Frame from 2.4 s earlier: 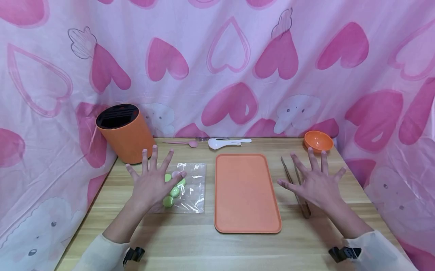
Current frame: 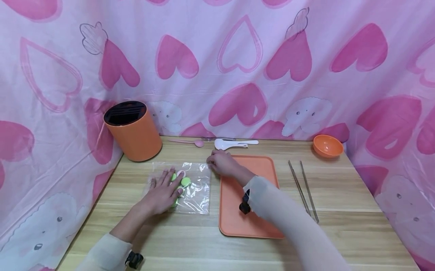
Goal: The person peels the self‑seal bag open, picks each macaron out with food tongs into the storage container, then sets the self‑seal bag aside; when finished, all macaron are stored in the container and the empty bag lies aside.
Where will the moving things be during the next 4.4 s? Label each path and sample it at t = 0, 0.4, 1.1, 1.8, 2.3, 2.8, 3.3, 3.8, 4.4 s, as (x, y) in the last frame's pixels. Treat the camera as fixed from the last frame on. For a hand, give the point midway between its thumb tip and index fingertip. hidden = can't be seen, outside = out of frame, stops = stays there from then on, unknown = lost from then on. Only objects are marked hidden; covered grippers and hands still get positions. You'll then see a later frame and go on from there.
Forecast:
right hand: (209, 166) (210, 167) (212, 165) (207, 169) (211, 172) (208, 178) (208, 180) (210, 186) (208, 195)

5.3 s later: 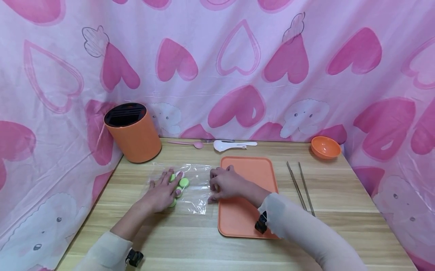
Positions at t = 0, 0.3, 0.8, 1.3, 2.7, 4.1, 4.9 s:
metal food tongs: (300, 190) (300, 190) (300, 190) (300, 190) (303, 192) (290, 176) (259, 179)
left hand: (180, 181) (177, 181) (164, 184) (163, 189) unknown
right hand: (211, 200) (210, 197) (210, 197) (210, 197) (287, 183) (287, 175) (259, 182)

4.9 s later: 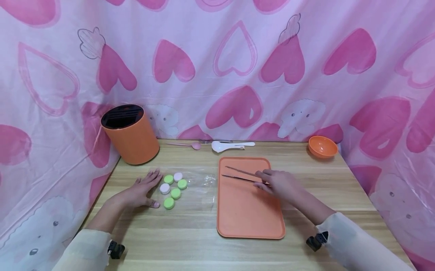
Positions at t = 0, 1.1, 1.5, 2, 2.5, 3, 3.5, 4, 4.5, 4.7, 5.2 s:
metal food tongs: (257, 179) (218, 185) (214, 184) (219, 182) (235, 178) (259, 176) (258, 176) (259, 176) (251, 176) (243, 178) (228, 181)
green macaron: (182, 184) (182, 184) (182, 183) (187, 181) (203, 174) (226, 168) stops
right hand: (257, 182) (219, 190) (214, 190) (218, 188) (234, 182) (256, 179) (256, 182) (258, 181) (250, 180) (243, 182) (228, 185)

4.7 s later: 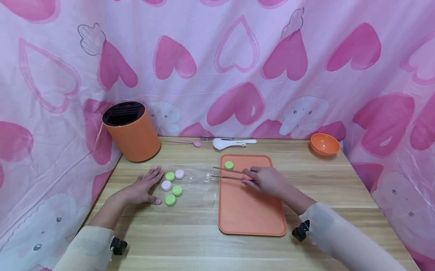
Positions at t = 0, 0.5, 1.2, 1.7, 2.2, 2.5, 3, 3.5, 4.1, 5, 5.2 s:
metal food tongs: (244, 176) (230, 179) (214, 177) (212, 176) (211, 176) (210, 176) (214, 176) (224, 174) (237, 174) (266, 171) (268, 171)
pale pink macaron: (179, 174) (179, 174) (179, 174) (179, 174) (179, 174) (179, 173) (183, 173) (192, 171) (205, 171) (234, 162) (236, 162)
right hand: (244, 180) (230, 183) (214, 182) (211, 181) (209, 181) (208, 180) (212, 180) (222, 179) (235, 178) (265, 174) (267, 175)

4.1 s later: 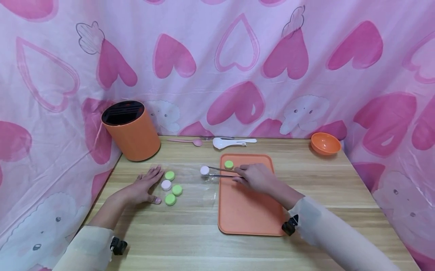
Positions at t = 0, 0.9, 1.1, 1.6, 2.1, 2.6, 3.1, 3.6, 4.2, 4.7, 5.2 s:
metal food tongs: (237, 174) (266, 170) (268, 170) (269, 173) (270, 173) (267, 170) (245, 176) (231, 178) (213, 184) (209, 185) (214, 182)
pale pink macaron: (205, 171) (234, 162) (236, 162) stops
right hand: (235, 178) (265, 174) (267, 175) (269, 178) (268, 178) (265, 174) (246, 177) (231, 180) (215, 188) (211, 189) (216, 187)

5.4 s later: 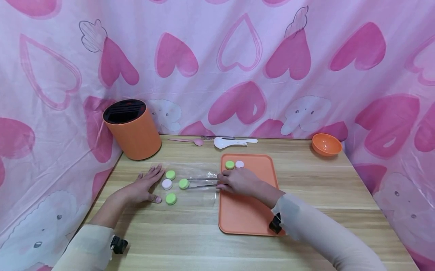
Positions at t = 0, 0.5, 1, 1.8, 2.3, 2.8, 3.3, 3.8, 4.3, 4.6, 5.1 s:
metal food tongs: (217, 181) (217, 182) (231, 179) (262, 173) (277, 172) (281, 174) (281, 174) (279, 172) (258, 174) (247, 178) (234, 180)
green macaron: (184, 184) (184, 184) (198, 179) (228, 167) (245, 162) (251, 164) stops
right hand: (219, 187) (218, 188) (231, 184) (261, 177) (277, 176) (283, 178) (281, 178) (281, 176) (262, 178) (248, 182) (236, 184)

